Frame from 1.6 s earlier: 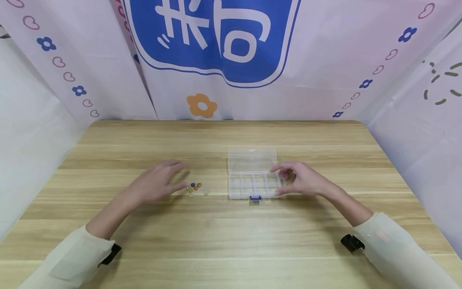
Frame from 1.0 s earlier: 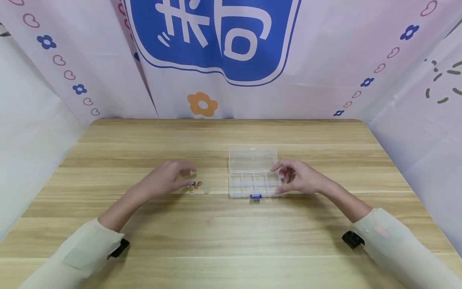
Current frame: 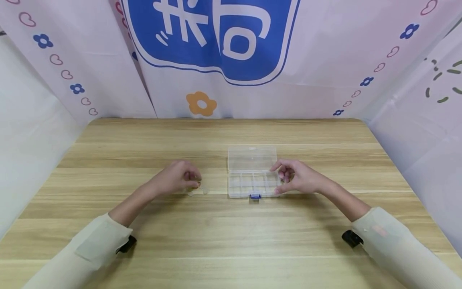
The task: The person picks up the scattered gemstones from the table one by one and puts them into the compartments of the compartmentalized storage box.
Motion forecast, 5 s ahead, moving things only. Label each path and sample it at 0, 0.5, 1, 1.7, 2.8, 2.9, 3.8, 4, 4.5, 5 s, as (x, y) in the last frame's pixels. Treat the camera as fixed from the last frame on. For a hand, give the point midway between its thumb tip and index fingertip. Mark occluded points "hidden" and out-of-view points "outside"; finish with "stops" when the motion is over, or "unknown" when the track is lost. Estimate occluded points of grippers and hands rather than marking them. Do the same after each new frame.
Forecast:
reddish-brown gemstone: (199, 185) (200, 184) (200, 184) (203, 177) (218, 174) (219, 174) (231, 175) (235, 174) (239, 175) (246, 176)
left hand: (194, 184) (195, 185) (193, 185) (197, 178) (212, 174) (213, 174) (225, 175) (228, 175) (233, 175) (239, 176)

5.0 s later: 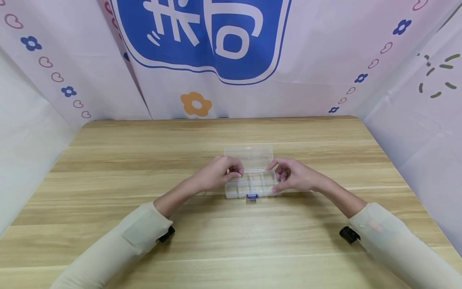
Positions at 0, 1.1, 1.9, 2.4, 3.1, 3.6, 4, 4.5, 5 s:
reddish-brown gemstone: (242, 176) (247, 176) (254, 176) (261, 173) (264, 174) (266, 174) (266, 177) stops
left hand: (235, 176) (240, 176) (248, 175) (254, 174) (257, 175) (258, 174) (260, 174) (253, 173) (238, 175)

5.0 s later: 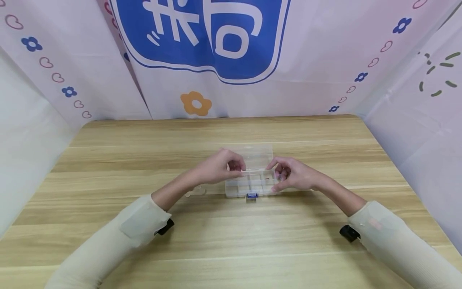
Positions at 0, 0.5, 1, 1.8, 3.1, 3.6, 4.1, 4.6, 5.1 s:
pale translucent gemstone: hidden hidden hidden (184, 187) (185, 186) (190, 177) (207, 172) (220, 168) (234, 168)
left hand: (238, 175) (224, 176) (217, 174) (190, 179) (179, 188) (185, 178) (200, 172) (214, 169) (228, 169)

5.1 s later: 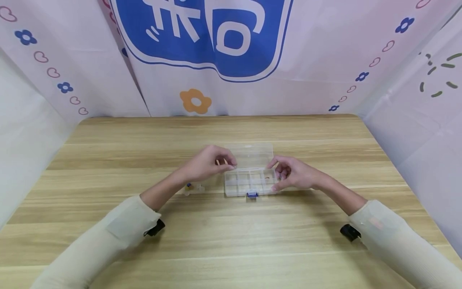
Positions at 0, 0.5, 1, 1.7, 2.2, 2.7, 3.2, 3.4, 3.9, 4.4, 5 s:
pale translucent gemstone: (235, 167) (245, 167) (256, 168) (262, 172) (264, 176) (268, 179) (269, 181) (270, 182) hidden hidden hidden
left hand: (228, 168) (238, 168) (249, 169) (255, 173) (258, 176) (262, 179) (263, 181) (264, 181) (256, 176) (234, 174) (203, 175)

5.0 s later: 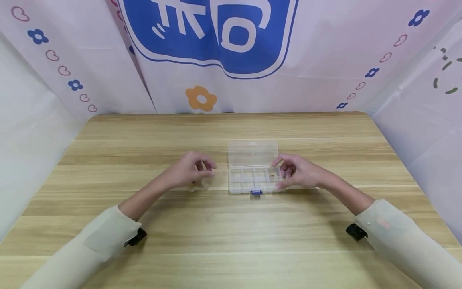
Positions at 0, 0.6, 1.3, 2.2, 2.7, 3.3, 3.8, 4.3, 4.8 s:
dark blue gemstone: (194, 182) (194, 182) (194, 182) (193, 181) (194, 177) (200, 173) (206, 173) (212, 173) (216, 171)
left hand: (208, 173) (192, 177) (187, 182) (186, 182) (188, 178) (194, 176) (199, 175) (206, 175) (210, 173)

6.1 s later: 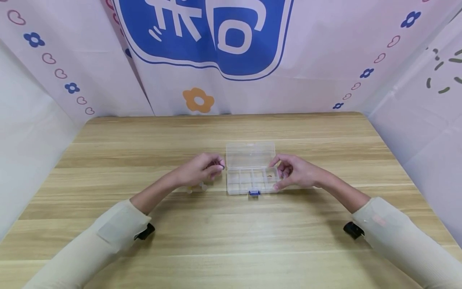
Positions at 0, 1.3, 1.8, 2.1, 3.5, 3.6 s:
dark blue gemstone: (223, 167) (241, 167) (248, 168) (251, 169) (262, 176) (262, 176)
left hand: (216, 169) (233, 170) (241, 170) stops

